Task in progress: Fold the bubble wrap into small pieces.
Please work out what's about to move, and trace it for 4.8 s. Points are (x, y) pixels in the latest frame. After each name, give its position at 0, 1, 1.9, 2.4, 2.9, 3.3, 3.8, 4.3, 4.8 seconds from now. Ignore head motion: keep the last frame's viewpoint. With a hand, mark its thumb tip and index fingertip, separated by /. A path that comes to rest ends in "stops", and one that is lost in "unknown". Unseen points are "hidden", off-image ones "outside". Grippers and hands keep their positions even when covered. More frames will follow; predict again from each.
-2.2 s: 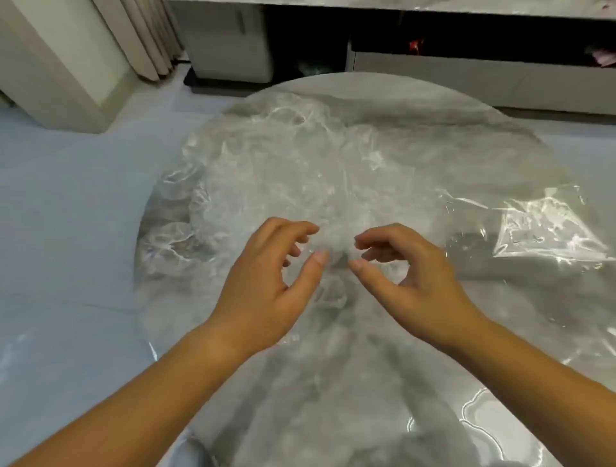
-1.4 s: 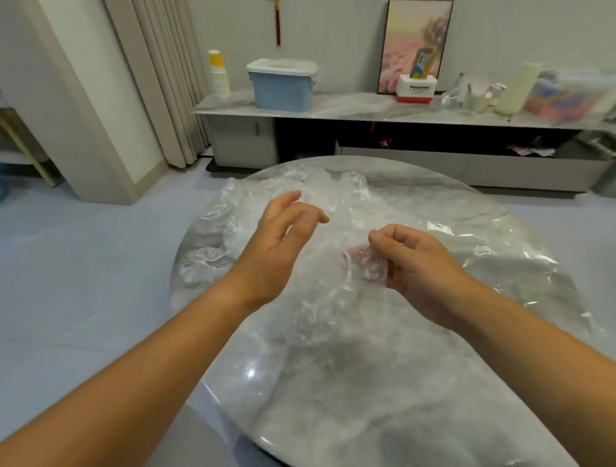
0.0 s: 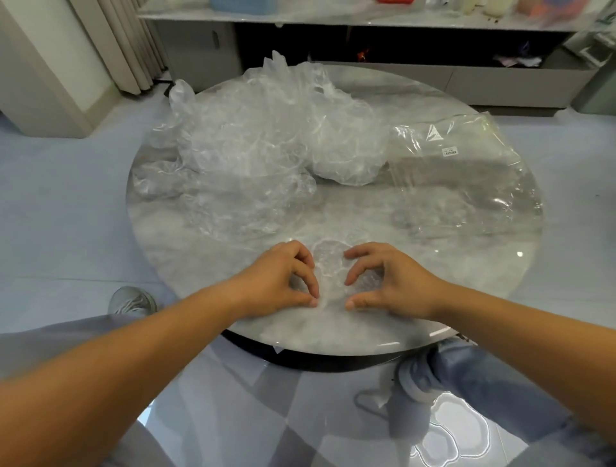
clear crinkled plastic wrap piece: (332, 274) (339, 260) (349, 260) (339, 256) (340, 260) (336, 260) (344, 262) (343, 256) (317, 265)
left hand: (319, 305)/(319, 299) (320, 270)/(318, 274) (336, 265)/(343, 262) (323, 251)/(321, 203) (311, 244)/(325, 240) (314, 231)/(313, 249) (333, 262)/(315, 278) (324, 285)/(328, 265) (309, 246)/(317, 243)
right hand: (342, 308)/(343, 286) (354, 279)/(361, 284) (355, 262)/(365, 268) (351, 221)/(354, 218) (360, 226)/(358, 245) (361, 239)/(359, 269) (373, 230)/(363, 259) (374, 212)/(359, 237) (344, 243)/(332, 271)

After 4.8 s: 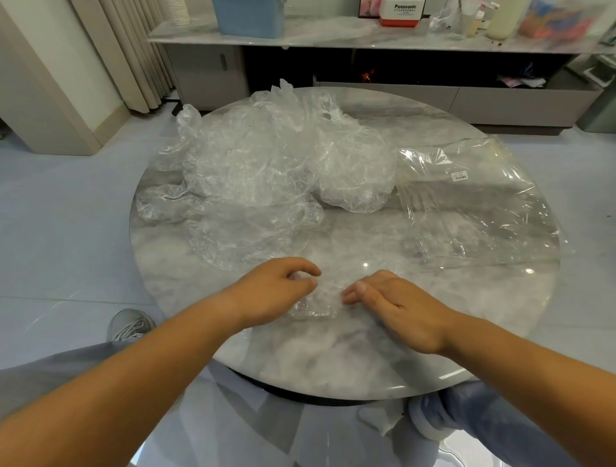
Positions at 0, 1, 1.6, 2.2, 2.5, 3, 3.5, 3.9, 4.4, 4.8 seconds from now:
clear crinkled plastic wrap piece: (325, 299) (326, 292) (363, 292) (380, 298) (380, 298) (358, 293) (341, 290) (340, 294) (341, 297) (348, 262)
left hand: (317, 278)/(326, 275) (292, 245)/(299, 261) (332, 279)/(350, 289) (350, 299)/(358, 310) (351, 293)/(364, 289) (347, 272)/(351, 290) (326, 262)/(336, 264) (342, 277)/(329, 295) (343, 297)/(321, 282) (351, 258)/(347, 254)
right hand: (355, 278)/(340, 304) (337, 334)/(317, 301) (383, 265)/(371, 275) (386, 281)/(405, 282) (385, 289)/(399, 271) (355, 277)/(361, 270) (364, 243)/(341, 271) (367, 241)/(345, 267) (365, 248)/(340, 291) (396, 220)/(364, 253)

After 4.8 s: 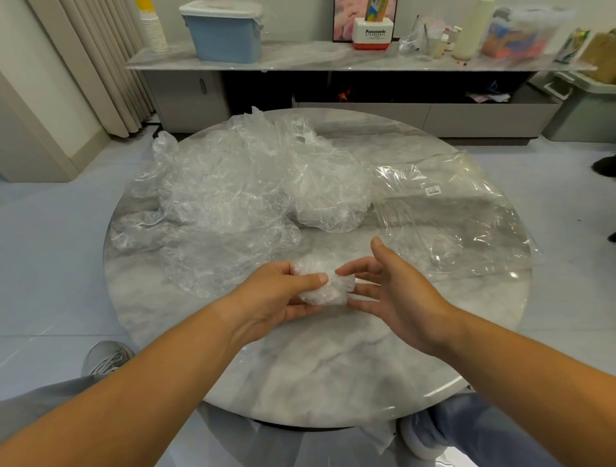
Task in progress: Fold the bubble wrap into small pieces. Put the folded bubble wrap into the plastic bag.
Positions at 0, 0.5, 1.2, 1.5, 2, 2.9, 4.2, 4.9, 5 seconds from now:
clear crinkled plastic wrap piece: (324, 284) (389, 285) (491, 245) (467, 249) (459, 277) (459, 280) (430, 235) (426, 231) (426, 231)
left hand: (327, 281)/(324, 276) (402, 277)/(394, 269) (442, 263)/(444, 271) (434, 282)/(427, 290) (427, 284)/(421, 277) (429, 276)/(421, 260) (447, 258)/(433, 236) (440, 269)/(417, 258) (440, 276)/(415, 264)
right hand: (368, 241)/(338, 276) (400, 275)/(397, 278) (501, 241)/(512, 239) (470, 239)/(487, 237) (465, 271)/(477, 269) (462, 274)/(477, 273) (447, 236)/(438, 233) (451, 245)/(465, 271) (448, 237)/(449, 258)

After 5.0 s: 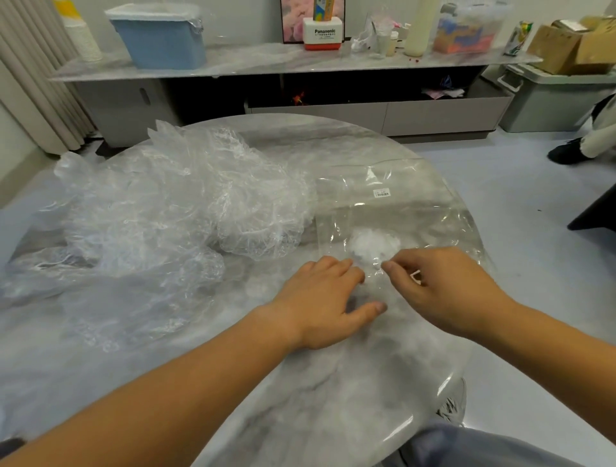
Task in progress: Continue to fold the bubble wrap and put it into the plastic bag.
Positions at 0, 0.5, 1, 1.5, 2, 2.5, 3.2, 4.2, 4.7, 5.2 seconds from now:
clear crinkled plastic wrap piece: hidden hidden (138, 282) (203, 315) (200, 350) (224, 348) (221, 383) (217, 353) (233, 348) (247, 341)
left hand: (382, 304)/(360, 287) (166, 265)/(178, 264) (82, 254)/(117, 240) (150, 279)/(191, 286) (168, 281)/(207, 320) (178, 343)/(193, 321) (178, 453)/(201, 399) (197, 374)/(190, 391) (208, 356)/(194, 376) (217, 332)/(209, 321)
right hand: (386, 260)/(391, 281) (222, 252)/(225, 255) (159, 253)/(159, 259) (218, 257)/(225, 271) (226, 343)/(231, 339) (253, 277)/(244, 295) (250, 456)/(252, 406) (232, 392)/(265, 365) (261, 347)/(275, 358) (280, 342)/(278, 349)

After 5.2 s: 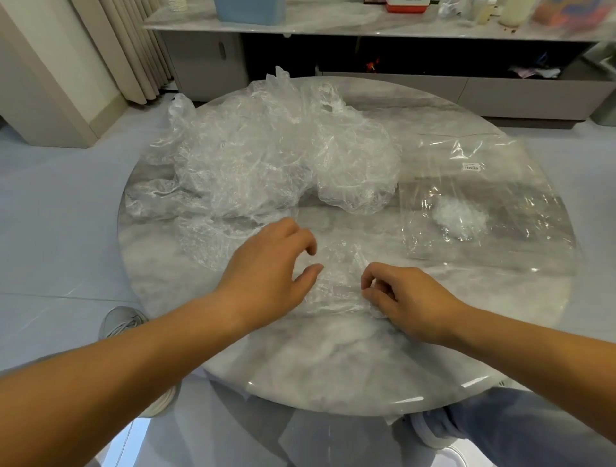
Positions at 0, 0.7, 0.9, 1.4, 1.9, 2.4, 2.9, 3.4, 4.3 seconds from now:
clear crinkled plastic wrap piece: (337, 281) (345, 277) (337, 277) (337, 281) (337, 289) (335, 290) (335, 288) (329, 293) (308, 291)
left hand: (324, 265)/(316, 255) (326, 269)/(321, 238) (319, 269)/(308, 223) (310, 253)/(309, 266) (322, 288)/(318, 273) (318, 273)/(316, 275) (311, 271)/(309, 273) (308, 295)/(290, 283) (294, 277)/(287, 276)
right hand: (368, 287)/(366, 292) (364, 248)/(363, 235) (362, 246)/(371, 232) (367, 256)/(375, 274) (361, 243)/(358, 258) (370, 227)/(362, 234) (367, 263)/(363, 296) (363, 265)/(370, 297) (338, 322)/(321, 305)

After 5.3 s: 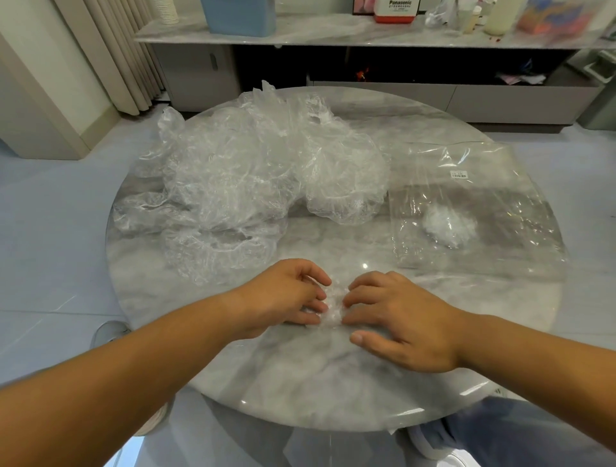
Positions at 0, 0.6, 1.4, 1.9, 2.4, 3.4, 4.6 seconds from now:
clear crinkled plastic wrap piece: (334, 306) (360, 301) (359, 301) (325, 300) (317, 307) (434, 235) (455, 267)
clear plastic bag with label: (472, 207) (472, 207) (472, 207) (472, 207) (472, 207) (472, 207) (478, 217)
left hand: (315, 295)/(328, 289) (333, 313)/(343, 294) (342, 309)/(341, 294) (332, 312)/(330, 275) (320, 291)/(306, 275) (427, 230)/(412, 231) (440, 286)/(421, 252)
right hand: (350, 332)/(338, 325) (372, 253)/(372, 264) (355, 255)/(349, 283) (343, 249)/(337, 278) (335, 300)/(320, 323) (454, 229)/(453, 214) (489, 241)/(464, 275)

